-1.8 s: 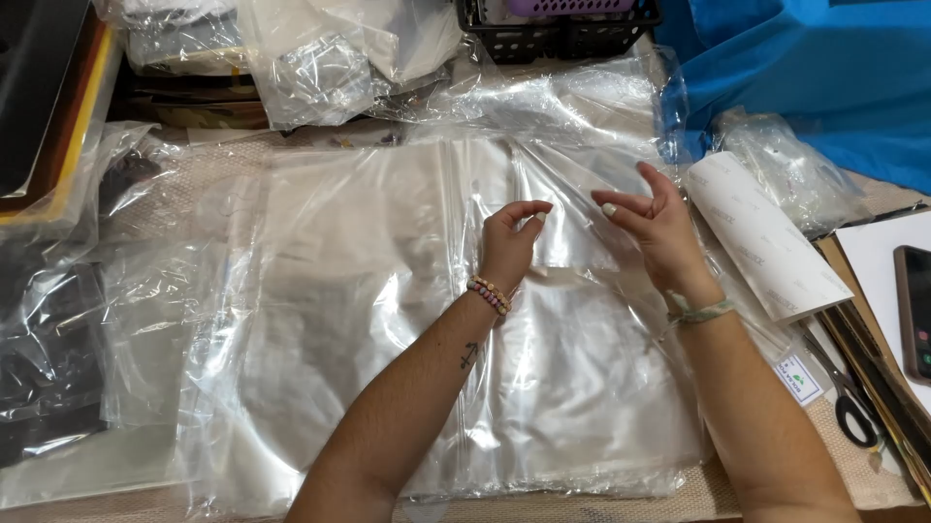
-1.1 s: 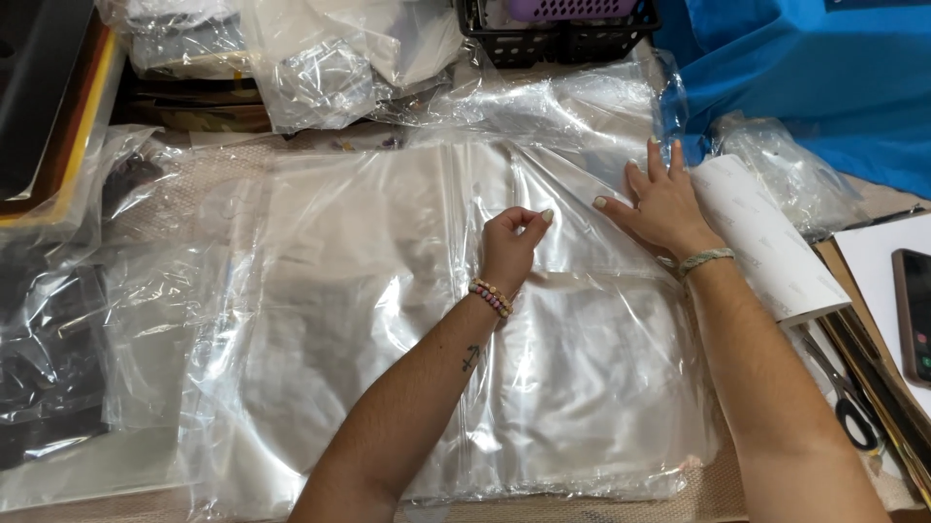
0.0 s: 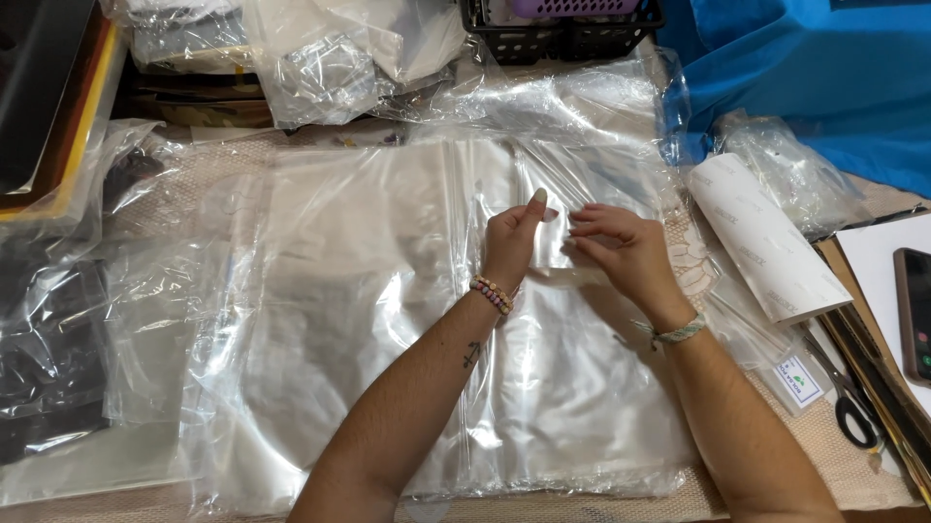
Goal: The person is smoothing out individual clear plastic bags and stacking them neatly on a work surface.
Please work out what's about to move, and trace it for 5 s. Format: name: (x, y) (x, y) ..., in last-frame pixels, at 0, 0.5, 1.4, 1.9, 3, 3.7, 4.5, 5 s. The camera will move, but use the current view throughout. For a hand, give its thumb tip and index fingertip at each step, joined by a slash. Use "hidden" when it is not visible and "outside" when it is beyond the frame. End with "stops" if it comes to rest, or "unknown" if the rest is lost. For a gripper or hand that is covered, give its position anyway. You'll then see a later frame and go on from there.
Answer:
left hand: (546, 193)/(556, 212) (550, 217)/(535, 215) (556, 211)/(557, 210) (558, 220)/(551, 220) (546, 199)/(556, 212) (545, 204)/(555, 210) (551, 214)/(544, 221) (539, 221)/(525, 206)
right hand: (572, 243)/(570, 232) (632, 196)/(644, 183) (583, 228)/(589, 209) (608, 209)/(622, 195) (584, 235)/(583, 234) (589, 230)/(584, 225) (599, 202)/(622, 157) (614, 200)/(658, 143)

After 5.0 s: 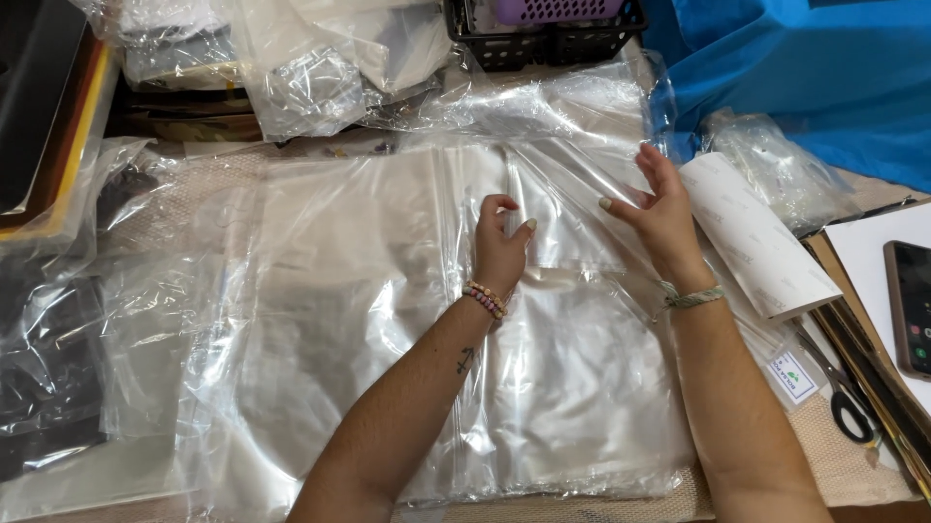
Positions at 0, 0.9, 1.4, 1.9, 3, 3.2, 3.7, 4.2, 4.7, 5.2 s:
left hand: (530, 225)/(516, 210) (544, 211)/(547, 218) (541, 216)/(540, 220) (542, 212)/(547, 213) (553, 208)/(554, 218) (549, 213)/(552, 220) (549, 228)/(549, 230) (545, 224)/(543, 232) (549, 231)/(544, 223) (534, 221)/(511, 212)
right hand: (605, 202)/(646, 144) (591, 234)/(591, 210) (567, 242)/(556, 235) (581, 232)/(579, 231) (588, 226)/(592, 234) (583, 227)/(593, 234) (580, 233)/(594, 240) (606, 205)/(628, 211) (589, 225)/(613, 192) (584, 230)/(604, 198)

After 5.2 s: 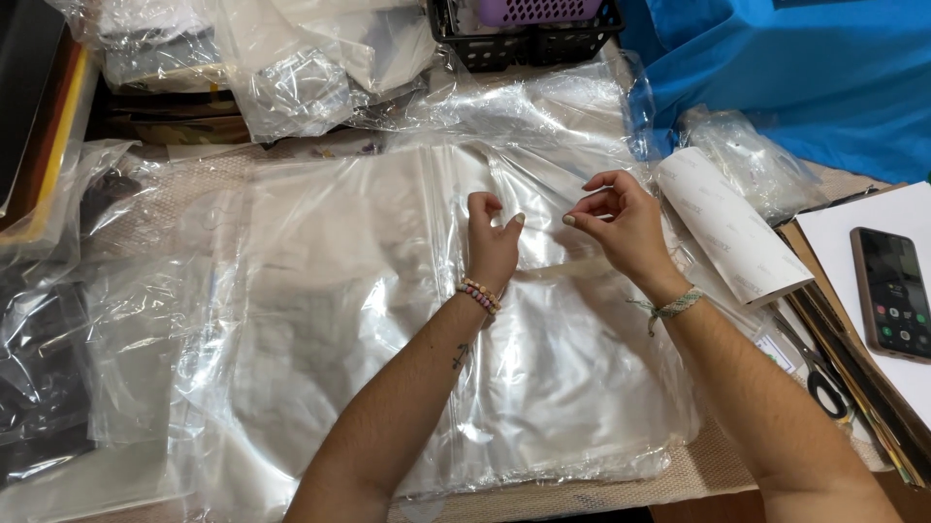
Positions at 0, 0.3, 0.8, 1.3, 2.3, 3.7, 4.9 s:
left hand: (518, 215)/(496, 206) (525, 196)/(531, 214) (544, 202)/(522, 193) (546, 190)/(544, 176) (537, 200)/(551, 192) (545, 202)/(538, 182) (527, 231)/(530, 225)
right hand: (567, 221)/(585, 190) (564, 225)/(583, 192) (570, 208)/(596, 190) (565, 215)/(588, 194) (591, 199)/(585, 198) (572, 216)/(573, 206) (608, 180)/(613, 144)

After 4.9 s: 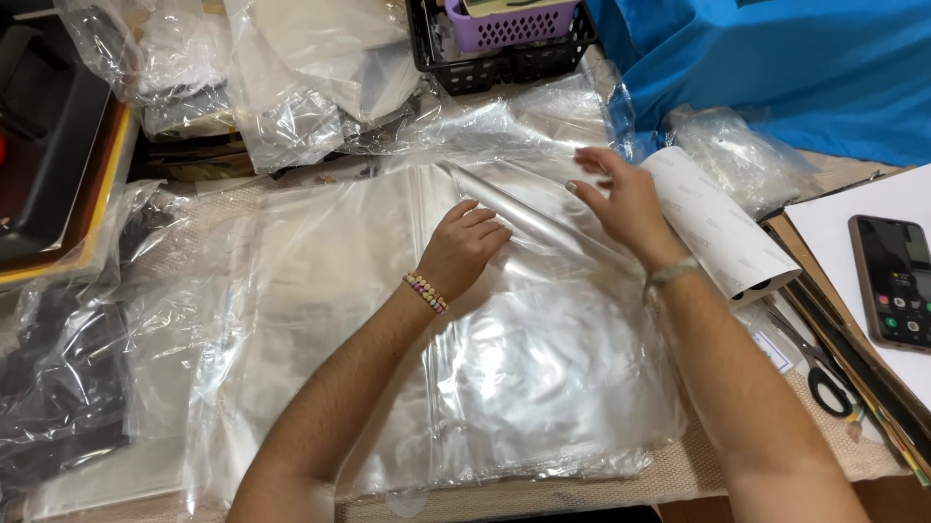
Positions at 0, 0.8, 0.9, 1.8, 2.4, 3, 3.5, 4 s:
left hand: (505, 241)/(508, 235) (503, 269)/(496, 266) (509, 240)/(506, 238) (489, 240)/(471, 223) (486, 240)/(484, 244) (474, 242)/(471, 231) (492, 212)/(500, 232) (495, 242)/(483, 237)
right hand: (575, 187)/(576, 153) (546, 241)/(567, 192) (542, 241)/(548, 210) (556, 209)/(571, 209) (543, 215)/(543, 190) (557, 215)/(574, 161) (537, 254)/(540, 206) (528, 260)/(539, 223)

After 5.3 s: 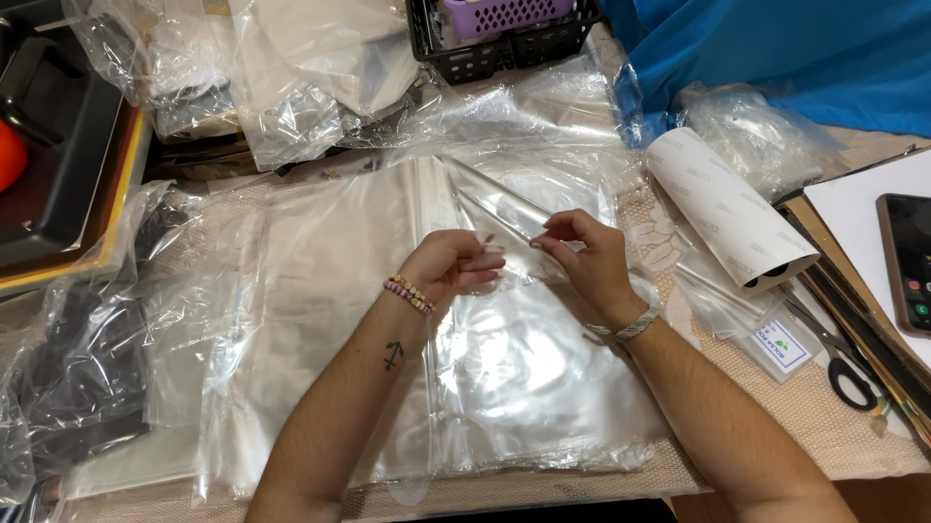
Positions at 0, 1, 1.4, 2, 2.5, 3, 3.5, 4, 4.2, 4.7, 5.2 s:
left hand: (483, 252)/(488, 246) (493, 221)/(479, 236) (492, 189)/(490, 229) (478, 202)/(494, 235) (482, 207)/(468, 239) (495, 207)/(497, 225) (469, 199)/(456, 216) (500, 221)/(501, 235) (490, 237)/(492, 248) (483, 246)/(487, 256) (478, 240)/(465, 232)
right hand: (537, 238)/(544, 225) (556, 217)/(556, 214) (541, 234)/(546, 232) (533, 239)/(544, 236) (539, 233)/(544, 231) (533, 238)/(539, 236) (551, 233)/(554, 218) (547, 238)/(550, 220) (636, 166)/(646, 140) (568, 193)/(573, 154) (581, 198)/(602, 171)

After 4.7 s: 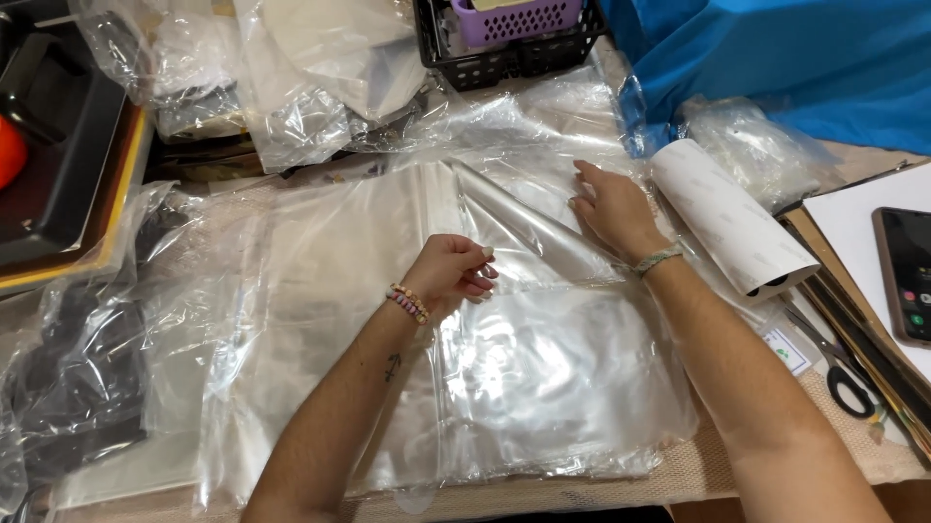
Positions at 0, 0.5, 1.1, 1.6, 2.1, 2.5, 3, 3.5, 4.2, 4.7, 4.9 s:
left hand: (492, 251)/(494, 261) (486, 245)/(473, 237) (468, 207)/(500, 249) (484, 246)/(484, 255) (481, 250)/(480, 260) (478, 252)/(478, 260) (481, 250)/(479, 260) (484, 252)/(472, 247) (477, 236)/(478, 245) (477, 243)/(474, 249) (477, 244)/(477, 247)
right hand: (575, 200)/(579, 161) (588, 205)/(607, 179) (552, 262)/(525, 239) (587, 227)/(594, 188) (569, 200)/(576, 198) (561, 170)/(566, 163) (522, 182)/(528, 178) (502, 255)/(494, 253) (494, 259)/(488, 250) (564, 222)/(574, 186) (562, 218)/(560, 181)

